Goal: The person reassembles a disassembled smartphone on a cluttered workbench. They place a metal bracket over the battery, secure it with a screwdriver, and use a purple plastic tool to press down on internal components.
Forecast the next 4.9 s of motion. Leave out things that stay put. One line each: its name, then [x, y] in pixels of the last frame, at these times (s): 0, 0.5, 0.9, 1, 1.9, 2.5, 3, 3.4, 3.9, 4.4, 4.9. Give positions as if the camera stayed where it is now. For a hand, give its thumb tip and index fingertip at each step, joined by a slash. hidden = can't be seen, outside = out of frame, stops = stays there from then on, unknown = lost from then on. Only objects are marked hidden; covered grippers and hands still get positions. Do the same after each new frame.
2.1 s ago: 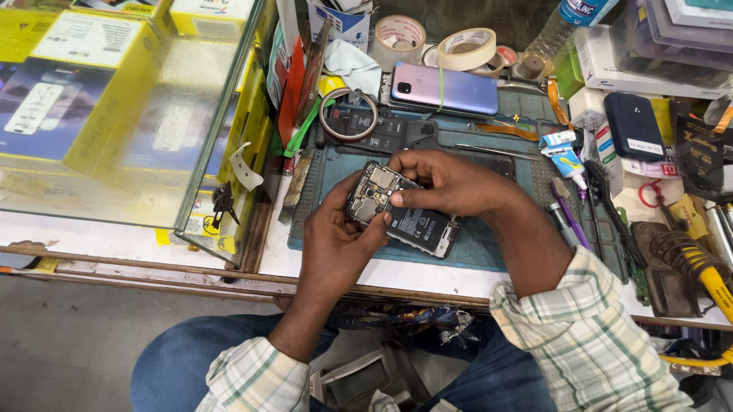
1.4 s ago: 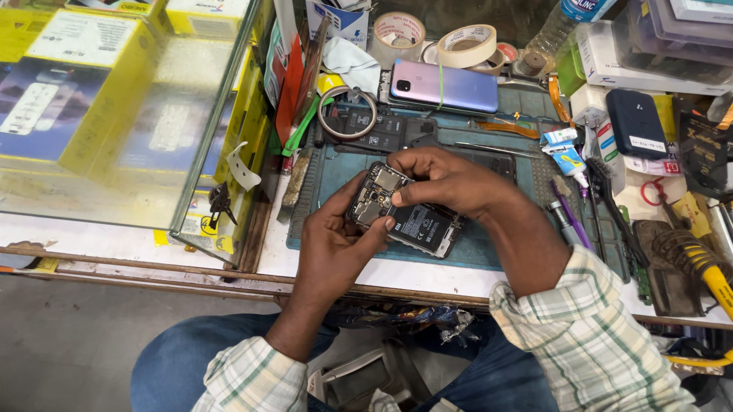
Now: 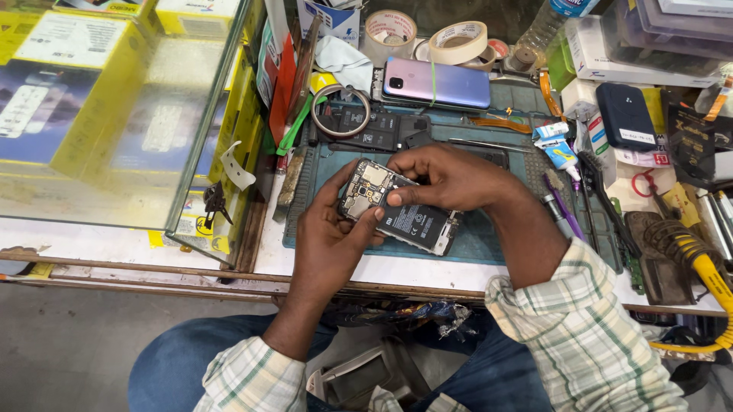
opened smartphone with exposed battery: [400, 208] [404, 208] [406, 210] [407, 209] [406, 204] [411, 211] [414, 216] [417, 218] [418, 219] [418, 219] [426, 221]
black motherboard cover bracket: [417, 138] [417, 138] [417, 138] [417, 138] [417, 138] [417, 138] [417, 138] [417, 138] [417, 138] [435, 151] [434, 155]
left hand: [379, 211]/[357, 164] [373, 202]/[360, 165] [370, 201]/[370, 173] [371, 202]/[371, 172] [372, 199]/[368, 170] [390, 218]/[356, 166] [383, 227]/[361, 186] [386, 228]/[363, 188] [389, 226]/[363, 188] [382, 226]/[362, 186] [363, 223]/[373, 194]
right hand: [392, 205]/[384, 197] [403, 207]/[387, 192] [393, 169]/[383, 173] [389, 169]/[384, 176] [408, 178]/[399, 182] [406, 184]/[396, 185] [405, 194]/[403, 188] [423, 185]/[416, 178] [479, 132]/[482, 125] [445, 176]/[424, 132] [445, 178]/[422, 138]

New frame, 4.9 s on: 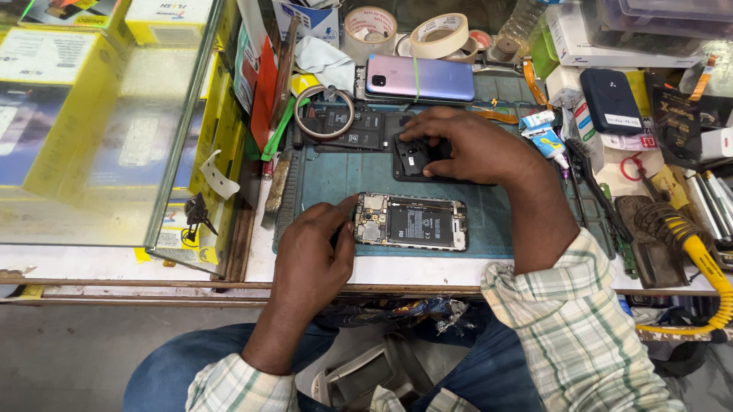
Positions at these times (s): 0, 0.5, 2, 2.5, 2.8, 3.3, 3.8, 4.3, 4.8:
black motherboard cover bracket: [412, 156] [410, 154] [383, 186] [359, 226] [357, 228] [358, 226] [345, 211] [356, 232] [361, 210]
left hand: [347, 229]/[355, 198] [351, 236]/[360, 214] [355, 234]/[360, 201] [338, 233]/[347, 192] [341, 236]/[350, 205] [345, 238]/[351, 207] [347, 218]/[338, 230] [351, 217]/[343, 231] [342, 223]/[340, 205]
right hand: [427, 178]/[402, 139] [424, 175]/[401, 133] [397, 166]/[386, 155] [373, 206]/[361, 199] [375, 213]/[363, 200] [374, 214]/[357, 198] [381, 211]/[383, 199] [366, 214]/[351, 197] [376, 192]/[350, 172]

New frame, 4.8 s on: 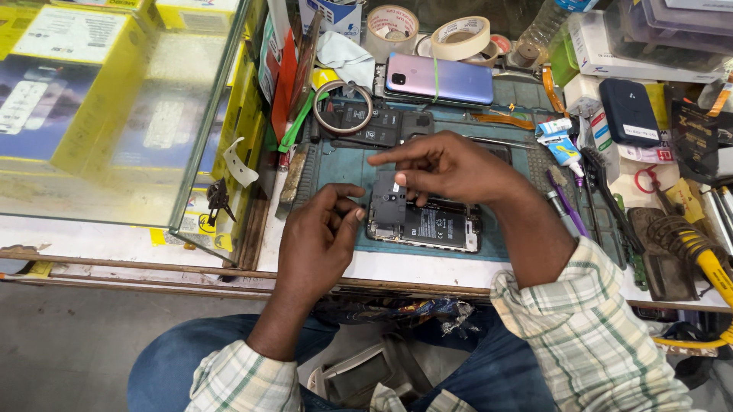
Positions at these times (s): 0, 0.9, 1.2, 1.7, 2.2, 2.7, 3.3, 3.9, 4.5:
opened smartphone with exposed battery: [423, 224] [423, 224] [423, 223] [423, 223] [423, 223] [424, 221] [428, 220] [431, 223] [399, 225]
black motherboard cover bracket: [388, 198] [387, 213] [386, 214] [385, 215] [388, 213] [390, 213] [396, 213] [391, 213] [388, 210]
left hand: [361, 213]/[359, 195] [369, 228]/[370, 207] [373, 237]/[372, 212] [376, 233]/[374, 214] [375, 234]/[376, 226] [373, 224]/[375, 204] [377, 228]/[392, 202] [370, 221]/[379, 166] [384, 230]/[385, 207]
right hand: [396, 184]/[371, 163] [395, 207]/[377, 184] [395, 218]/[378, 183] [395, 219]/[375, 188] [399, 213]/[386, 190] [413, 199]/[387, 177] [426, 198]/[405, 176] [407, 225]/[407, 193] [403, 226]/[405, 208]

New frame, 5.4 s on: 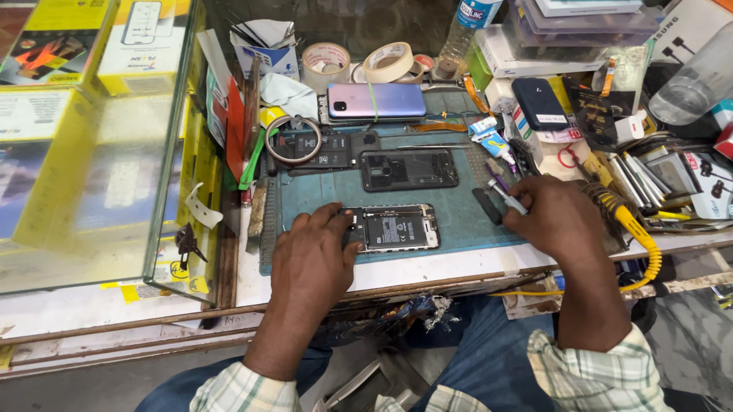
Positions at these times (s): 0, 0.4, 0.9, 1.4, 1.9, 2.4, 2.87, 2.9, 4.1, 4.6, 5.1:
grey precision screwdriver: [510, 200] [517, 104] [485, 117] [472, 130] [472, 127] [382, 159] [381, 185] [379, 189] [375, 207] [366, 212] [374, 220]
right hand: [510, 217]/[517, 193] [501, 120]/[510, 106] [472, 128]/[499, 81] [459, 143]/[477, 96] [459, 135]/[481, 84] [379, 175]/[376, 120] [382, 201]/[376, 158] [382, 204]/[375, 162] [379, 224]/[368, 190] [374, 235]/[353, 200] [376, 243]/[355, 214]

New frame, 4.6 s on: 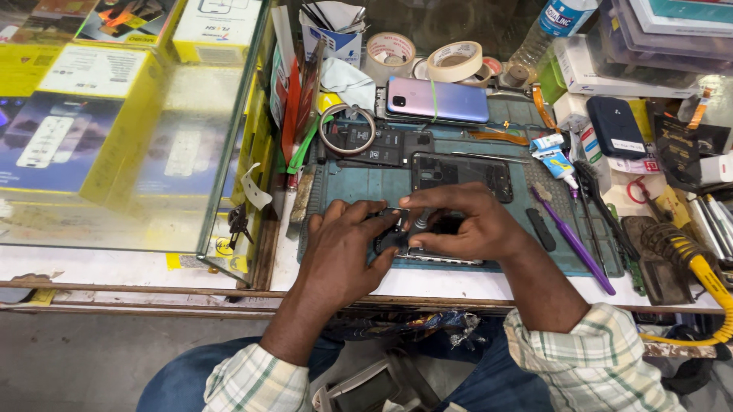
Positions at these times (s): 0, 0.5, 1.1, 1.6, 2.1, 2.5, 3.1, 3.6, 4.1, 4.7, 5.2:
black motherboard cover bracket: [391, 237] [390, 237] [390, 239] [387, 238] [391, 238] [391, 236] [391, 234] [388, 234] [396, 234] [405, 233] [403, 231]
grey precision screwdriver: [415, 219] [423, 230] [419, 227] [415, 225] [417, 227] [420, 225] [419, 222] [419, 220] [489, 159] [534, 138] [531, 142]
right hand: [417, 243]/[403, 204] [420, 253]/[404, 220] [409, 248]/[396, 200] [405, 252]/[391, 201] [408, 257]/[395, 204] [410, 254]/[394, 202] [407, 258]/[397, 205] [402, 251]/[394, 205] [459, 170]/[490, 119] [511, 134]/[551, 91] [509, 146]/[536, 107]

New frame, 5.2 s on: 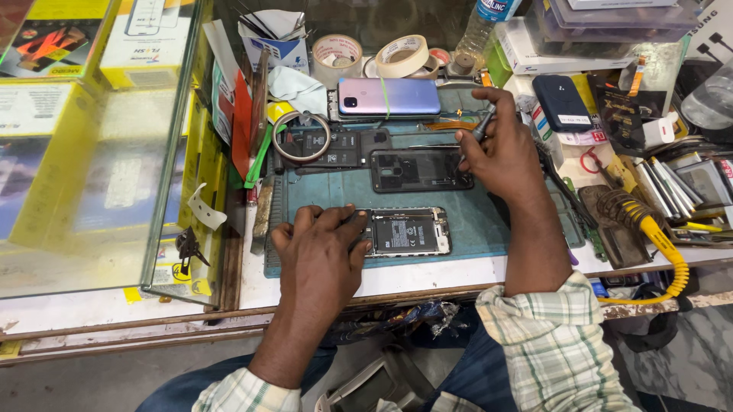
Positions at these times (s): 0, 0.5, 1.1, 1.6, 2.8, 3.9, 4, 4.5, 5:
grey precision screwdriver: [481, 128] [483, 128] [480, 129] [475, 136] [391, 169] stops
right hand: [460, 134]/[480, 93] [462, 130]/[484, 87] [462, 132]/[479, 94] [456, 141]/[469, 104] [376, 179]/[387, 130] stops

